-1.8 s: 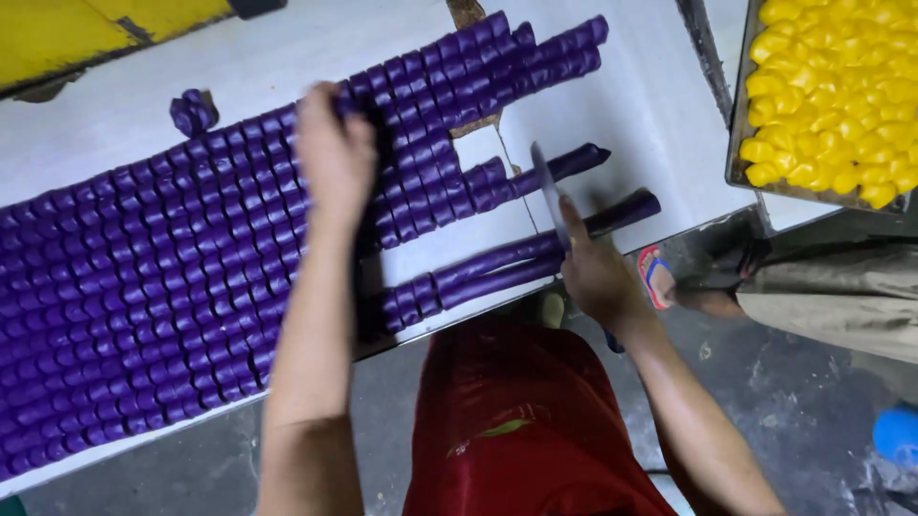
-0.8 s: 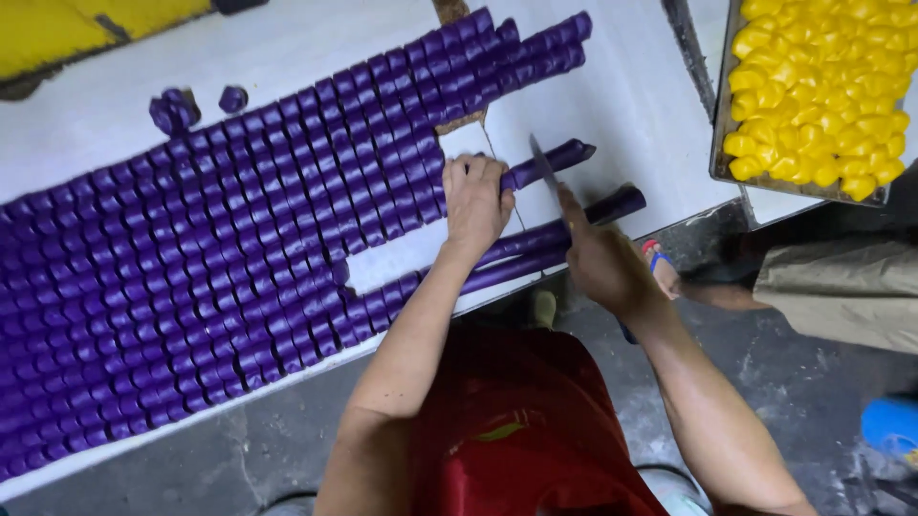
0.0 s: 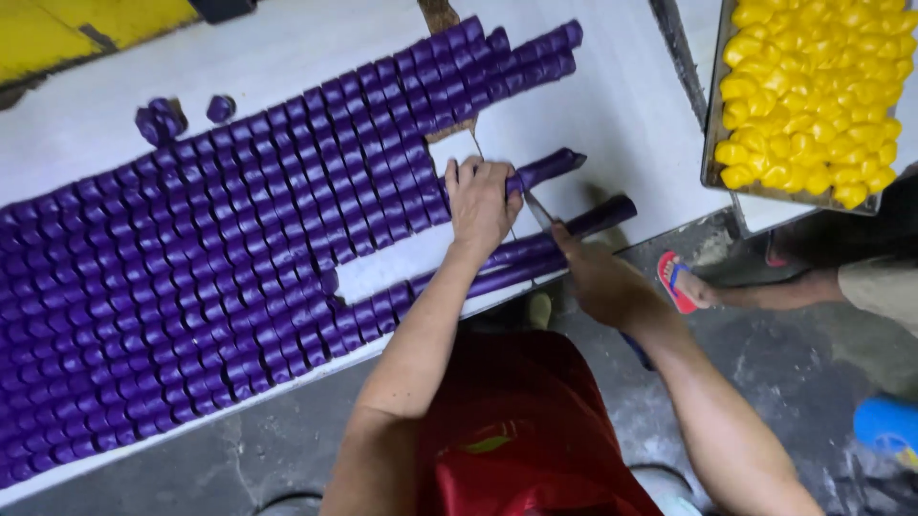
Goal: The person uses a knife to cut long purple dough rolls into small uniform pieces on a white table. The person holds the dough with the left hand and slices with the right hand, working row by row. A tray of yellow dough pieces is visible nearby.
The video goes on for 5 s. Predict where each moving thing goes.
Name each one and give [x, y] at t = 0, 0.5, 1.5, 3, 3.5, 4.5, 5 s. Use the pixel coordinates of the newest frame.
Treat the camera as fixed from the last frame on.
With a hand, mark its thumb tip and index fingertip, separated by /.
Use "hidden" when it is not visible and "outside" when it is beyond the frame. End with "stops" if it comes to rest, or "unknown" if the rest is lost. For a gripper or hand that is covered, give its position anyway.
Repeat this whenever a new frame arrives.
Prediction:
knife with blue handle: [577, 262] [577, 225] [591, 212] [644, 243] [638, 282] [533, 324] [518, 345]
small purple dough end piece: hidden hidden [575, 155] [572, 155] [451, 124] [190, 124] [190, 124]
left hand: [513, 194]/[508, 175] [533, 187]/[525, 159] [550, 179]/[543, 152] [561, 168]/[556, 141] [450, 134]/[444, 104] [445, 329]/[424, 271] [386, 302]/[384, 286]
right hand: [576, 272]/[549, 222] [578, 248]/[561, 193] [597, 232]/[580, 179] [651, 215]/[637, 168] [632, 301]/[641, 263] [532, 344]/[525, 283] [518, 362]/[508, 302]

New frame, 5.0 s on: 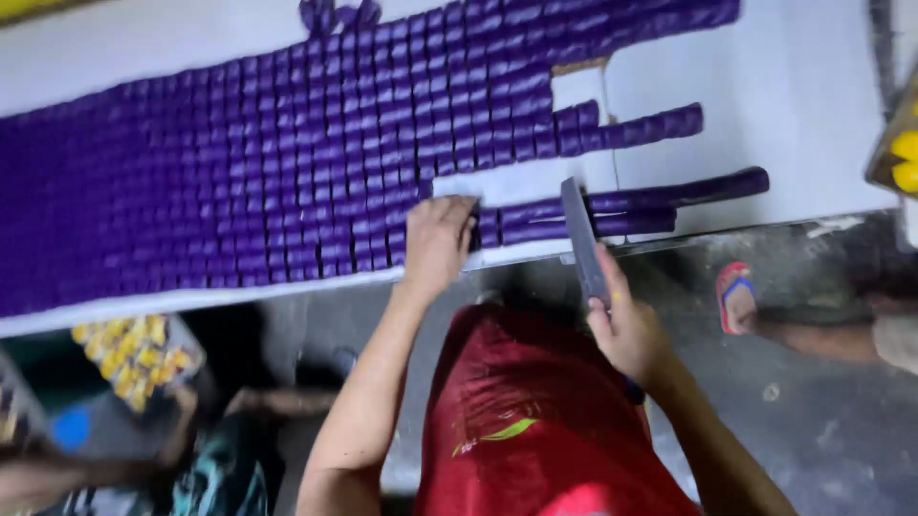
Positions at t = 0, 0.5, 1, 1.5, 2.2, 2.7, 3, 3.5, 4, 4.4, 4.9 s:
knife with blue handle: [595, 284] [520, 280] [518, 271] [517, 295] [537, 266] [545, 294] [558, 257] [557, 237] [580, 252] [574, 255] [609, 260]
left hand: [473, 213]/[474, 198] [481, 221]/[483, 201] [496, 232]/[492, 192] [504, 233]/[506, 199] [524, 241]/[521, 192] [521, 227]/[522, 195] [520, 229]/[522, 195] [544, 234]/[543, 194] [540, 229]/[543, 192] [561, 235]/[562, 190] [557, 227]/[561, 190]
right hand: [590, 300]/[596, 238] [518, 305]/[525, 246] [511, 302]/[520, 243] [516, 322]/[519, 269] [530, 297]/[535, 236] [543, 328]/[552, 279] [553, 295]/[559, 233] [548, 275]/[555, 215] [574, 294]/[580, 239] [572, 280]/[576, 221] [584, 300]/[597, 294]

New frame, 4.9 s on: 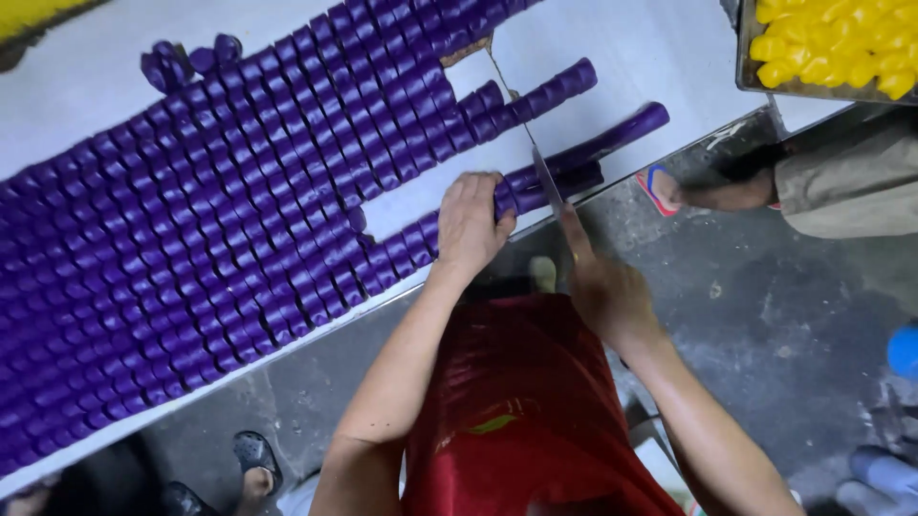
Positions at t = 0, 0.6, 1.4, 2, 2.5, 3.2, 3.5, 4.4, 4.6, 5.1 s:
knife with blue handle: [571, 232] [549, 214] [576, 216] [649, 212] [606, 214] [592, 201] [614, 237] [619, 199] [602, 180] [658, 190]
left hand: [507, 217]/[499, 180] [525, 210]/[516, 173] [549, 206]/[536, 162] [570, 209]/[549, 147] [566, 200]/[554, 153] [565, 197]/[555, 155] [562, 195]/[554, 155] [585, 190]/[574, 148] [581, 188]/[571, 150] [586, 183]/[574, 142]
right hand: [562, 278]/[570, 268] [557, 247]/[540, 192] [580, 248]/[564, 184] [657, 244]/[647, 176] [613, 244]/[601, 186] [600, 227]/[582, 174] [627, 273]/[611, 232] [622, 231]/[604, 172] [608, 217]/[591, 158] [663, 228]/[649, 166]

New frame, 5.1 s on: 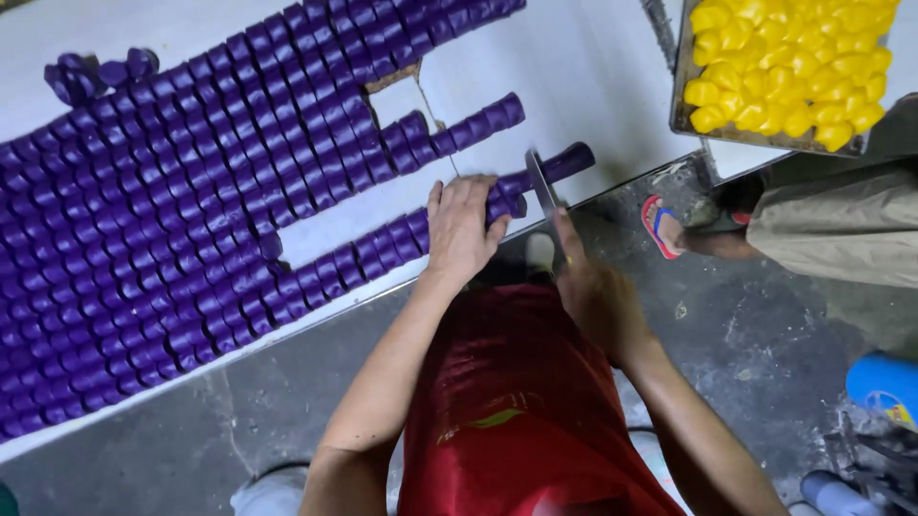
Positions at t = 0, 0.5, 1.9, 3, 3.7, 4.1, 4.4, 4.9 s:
knife with blue handle: [567, 238] [541, 206] [600, 202] [616, 186] [649, 168] [630, 142] [689, 166] [621, 79]
small purple dough end piece: hidden hidden hidden [587, 148] [587, 148] [582, 150] [584, 140] [473, 64]
left hand: [506, 221]/[494, 179] [516, 197]/[509, 180] [543, 191]/[536, 156] [570, 180]/[560, 152] [583, 174]/[574, 130] [582, 171]/[575, 144] [592, 141]/[576, 115] [480, 74]/[479, 62]
right hand: [570, 277]/[559, 213] [548, 256]/[535, 190] [602, 258]/[585, 192] [614, 234]/[596, 174] [640, 226]/[624, 166] [616, 204]/[603, 141] [665, 213]/[663, 180] [596, 116]/[612, 79]

